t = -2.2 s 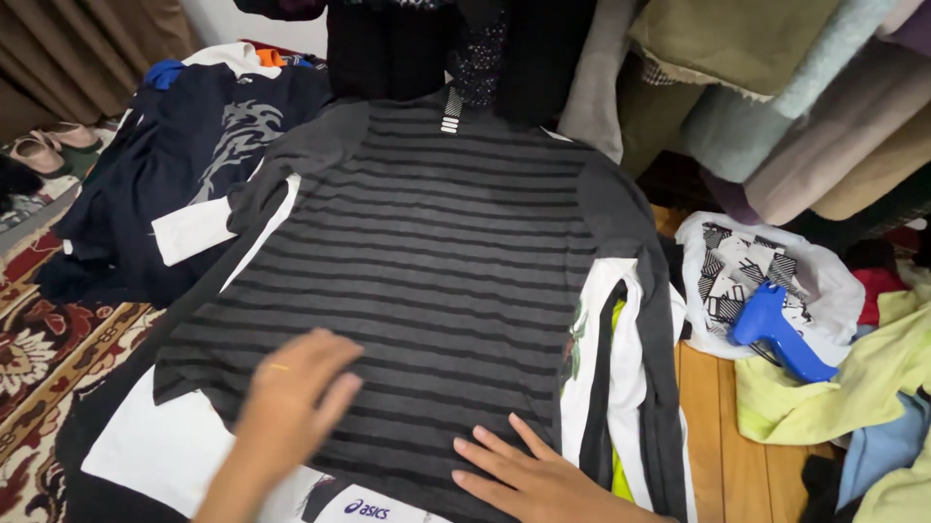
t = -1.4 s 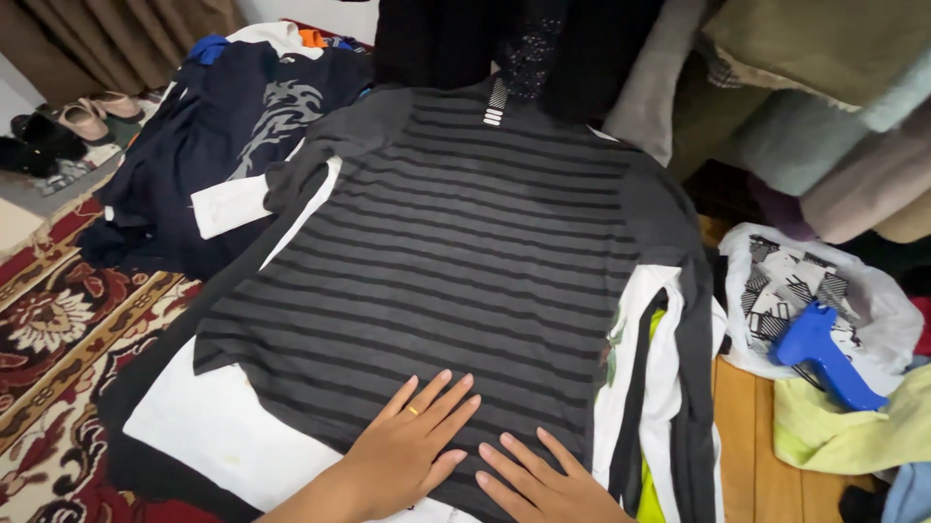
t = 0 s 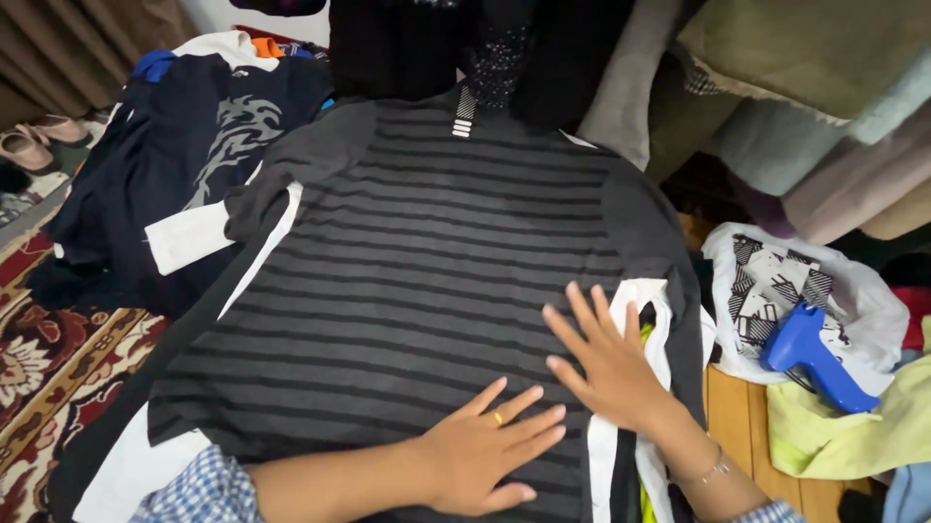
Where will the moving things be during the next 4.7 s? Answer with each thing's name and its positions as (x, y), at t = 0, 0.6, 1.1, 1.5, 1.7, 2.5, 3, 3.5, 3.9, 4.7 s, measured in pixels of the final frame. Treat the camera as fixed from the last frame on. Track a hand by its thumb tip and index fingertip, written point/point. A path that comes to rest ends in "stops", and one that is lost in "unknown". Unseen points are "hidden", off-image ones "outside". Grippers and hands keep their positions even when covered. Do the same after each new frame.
pale yellow zip-neck shirt: (866, 436) (866, 436) (866, 436) (866, 436) (866, 436) (866, 436) outside outside outside outside
left hand: (531, 496)/(560, 429) outside outside outside outside outside outside outside outside outside/(924, 475)
right hand: (551, 361)/(546, 308) (535, 521)/(511, 461) outside/(574, 479) outside/(836, 482) outside outside outside outside outside outside

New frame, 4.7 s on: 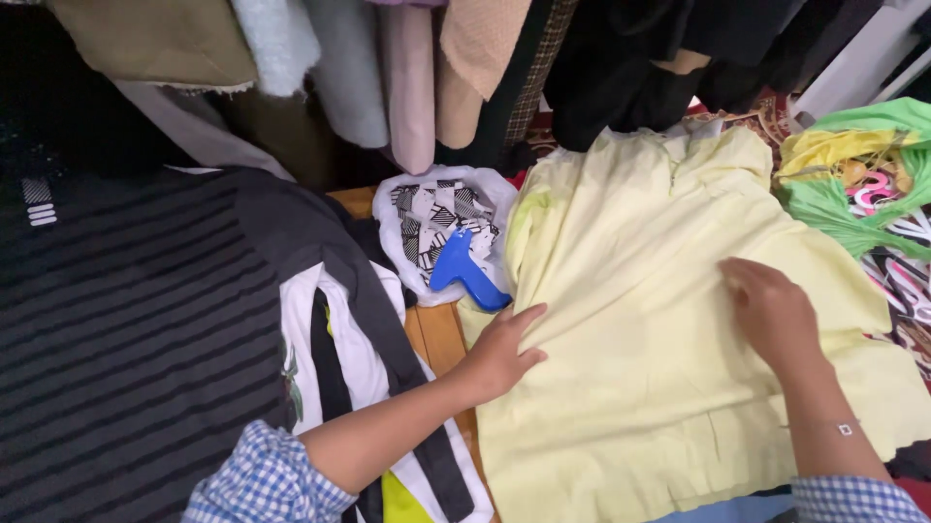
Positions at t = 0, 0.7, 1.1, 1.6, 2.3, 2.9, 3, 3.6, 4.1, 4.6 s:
pale yellow zip-neck shirt: (669, 320) (659, 312) (660, 317) (652, 320) (655, 344) (667, 353) stops
left hand: (543, 353)/(543, 305) (535, 356)/(534, 306) (533, 354)/(529, 303) (522, 321)/(525, 292) (510, 323)/(506, 294) (506, 327)/(497, 320) (506, 327)/(497, 323) (483, 340)/(476, 339) (492, 332)/(501, 326) (510, 325)/(508, 320)
right hand: (746, 294)/(725, 264) (773, 265)/(763, 254) (789, 281)/(790, 282) (814, 373)/(795, 366) (791, 424)/(788, 414) (790, 478)/(788, 462) (787, 482)/(786, 465) outside/(803, 519) (742, 500)/(790, 479) (785, 504)/(762, 510)

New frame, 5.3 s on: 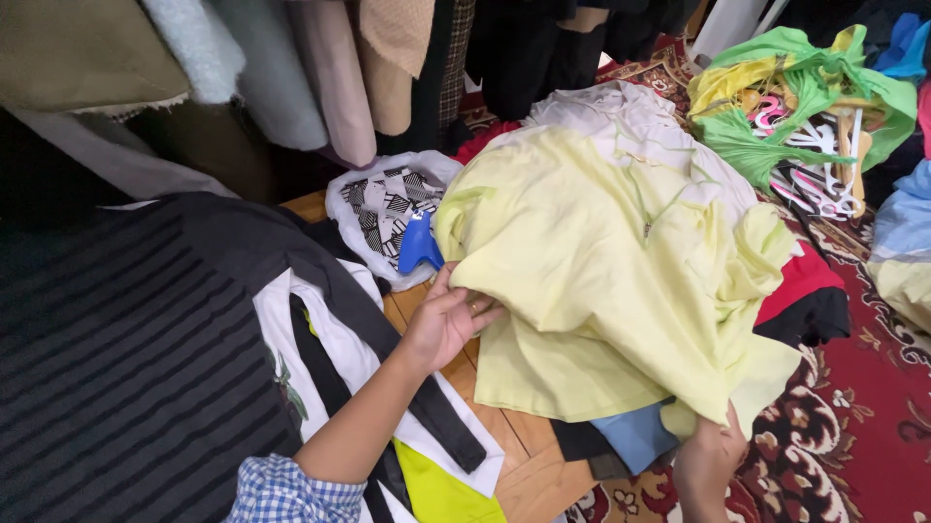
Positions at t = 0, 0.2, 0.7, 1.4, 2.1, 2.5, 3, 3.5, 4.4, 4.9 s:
pale yellow zip-neck shirt: (611, 273) (609, 274) (592, 272) (534, 274) (308, 297) (270, 343) (191, 307) (252, 369) (335, 443) (342, 463)
left hand: (469, 291)/(466, 267) (478, 300)/(473, 278) (461, 283)/(458, 260) (334, 239)/(328, 215) outside outside outside outside outside outside
right hand: (705, 393)/(701, 377) (695, 392)/(692, 373) (634, 400)/(630, 378) (533, 424)/(531, 401) (453, 399)/(447, 375) (429, 347)/(428, 304) (345, 273)/(326, 228) (411, 304)/(371, 291) (560, 401)/(519, 396) (532, 470)/(525, 427)

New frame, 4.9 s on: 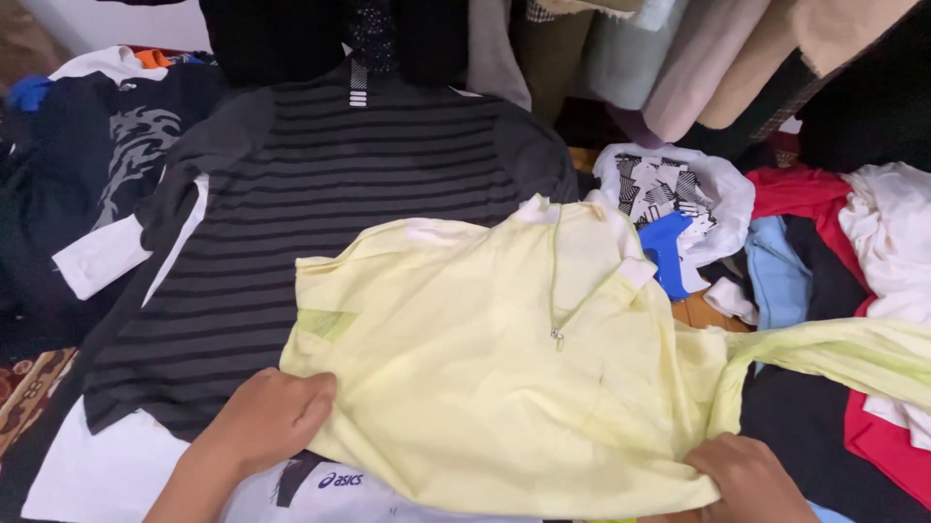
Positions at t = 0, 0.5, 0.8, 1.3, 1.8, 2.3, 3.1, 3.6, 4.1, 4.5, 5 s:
pale yellow zip-neck shirt: (502, 381) (533, 388) stops
blue tagging gun: (663, 245) (663, 245) (663, 245) (688, 208) (690, 198) (700, 188) (766, 207) (874, 172) (816, 171) (786, 196) (753, 216)
black-and-white striped tag: hidden hidden hidden hidden hidden hidden hidden hidden hidden (661, 236) (668, 201)
left hand: (321, 395)/(309, 413) (473, 346)/(460, 332) (561, 315)/(562, 309) (654, 228)/(661, 212) (622, 224)/(633, 200) (630, 226)/(630, 217) (641, 245)/(667, 209) (664, 247)/(666, 229) (656, 251)/(668, 229) (658, 257)/(666, 243) (659, 219)/(673, 199)
right hand: (674, 511)/(687, 469) (698, 365)/(671, 330) (677, 268)/(678, 244) (666, 249)/(681, 227) (652, 267)/(682, 223) (660, 253)/(695, 216) (733, 249)/(723, 239) (882, 234)/(861, 205) (809, 239)/(778, 205) (770, 249)/(739, 217) (720, 261)/(710, 252)

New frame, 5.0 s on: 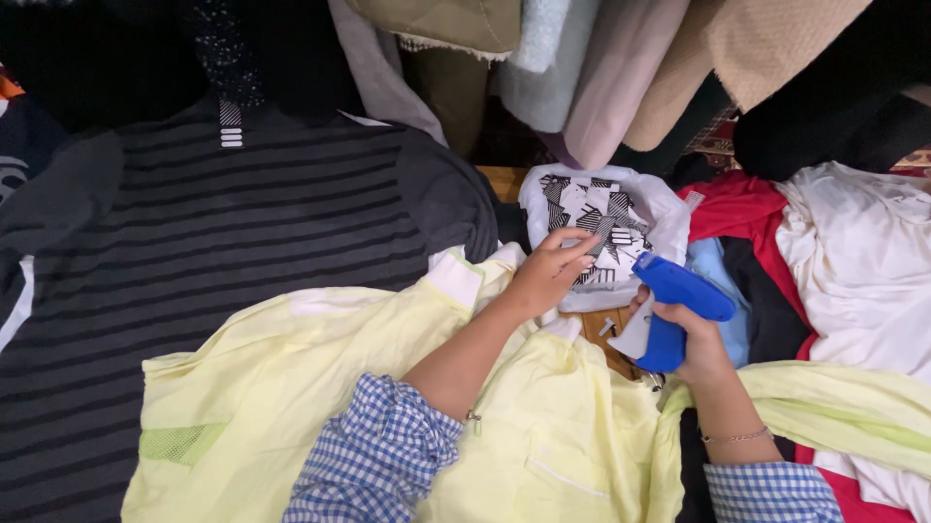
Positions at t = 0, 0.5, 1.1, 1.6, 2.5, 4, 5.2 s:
pale yellow zip-neck shirt: (470, 462) (470, 462) (470, 462) (470, 462) (470, 462) (470, 462) (409, 469)
blue tagging gun: (671, 307) (670, 304) (671, 303) (660, 307) (656, 310) (599, 358) (576, 380)
black-and-white striped tag: (594, 240) (614, 256) (619, 262) (608, 281) (598, 284) (556, 342) (535, 366)
left hand: (586, 260)/(598, 237) (596, 276)/(610, 252) (601, 283)/(615, 262) (608, 285)/(612, 264) (600, 294)/(618, 256) (520, 319)/(536, 297) (495, 252)/(505, 268)
right hand: (652, 308)/(642, 296) (648, 301)/(644, 291) (648, 296)/(646, 290) (634, 306)/(635, 297) (630, 307)/(632, 300) (585, 350)/(573, 341) (561, 387)/(538, 358)

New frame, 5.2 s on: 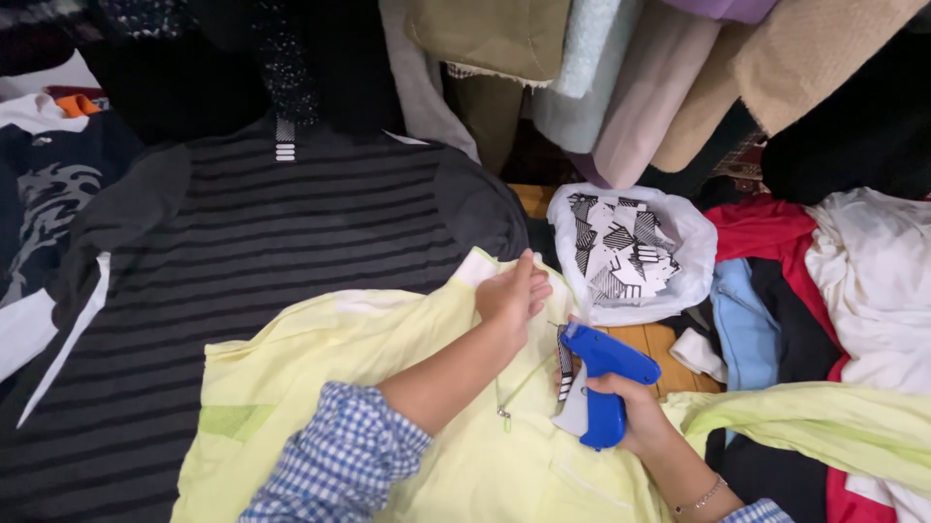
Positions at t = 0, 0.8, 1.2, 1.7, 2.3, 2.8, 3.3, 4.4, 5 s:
pale yellow zip-neck shirt: (444, 450) (445, 457) (446, 459) (447, 458) (447, 457) (449, 457) (470, 457) (449, 454) (448, 459)
blue tagging gun: (604, 378) (605, 375) (604, 376) (603, 378) (603, 377) (604, 376) (632, 370) (613, 373) (618, 371)
black-and-white striped tag: (564, 363) (566, 362) (565, 363) (564, 364) (565, 364) (565, 364) (596, 345) (574, 353) (578, 354)
left hand: (530, 253)/(538, 269) (547, 291)/(543, 281) (545, 287)/(542, 286) (544, 292)/(544, 287) (542, 303)/(546, 288) (554, 300)/(553, 292) (616, 255)/(621, 249) (544, 267)/(545, 287) (557, 294)/(565, 297)
right hand: (589, 382)/(567, 357) (590, 379)/(568, 359) (588, 379)/(573, 362) (588, 381)/(568, 362) (587, 380)/(573, 361) (587, 381)/(570, 357) (618, 369)/(616, 340) (596, 372)/(594, 356) (601, 371)/(598, 338)

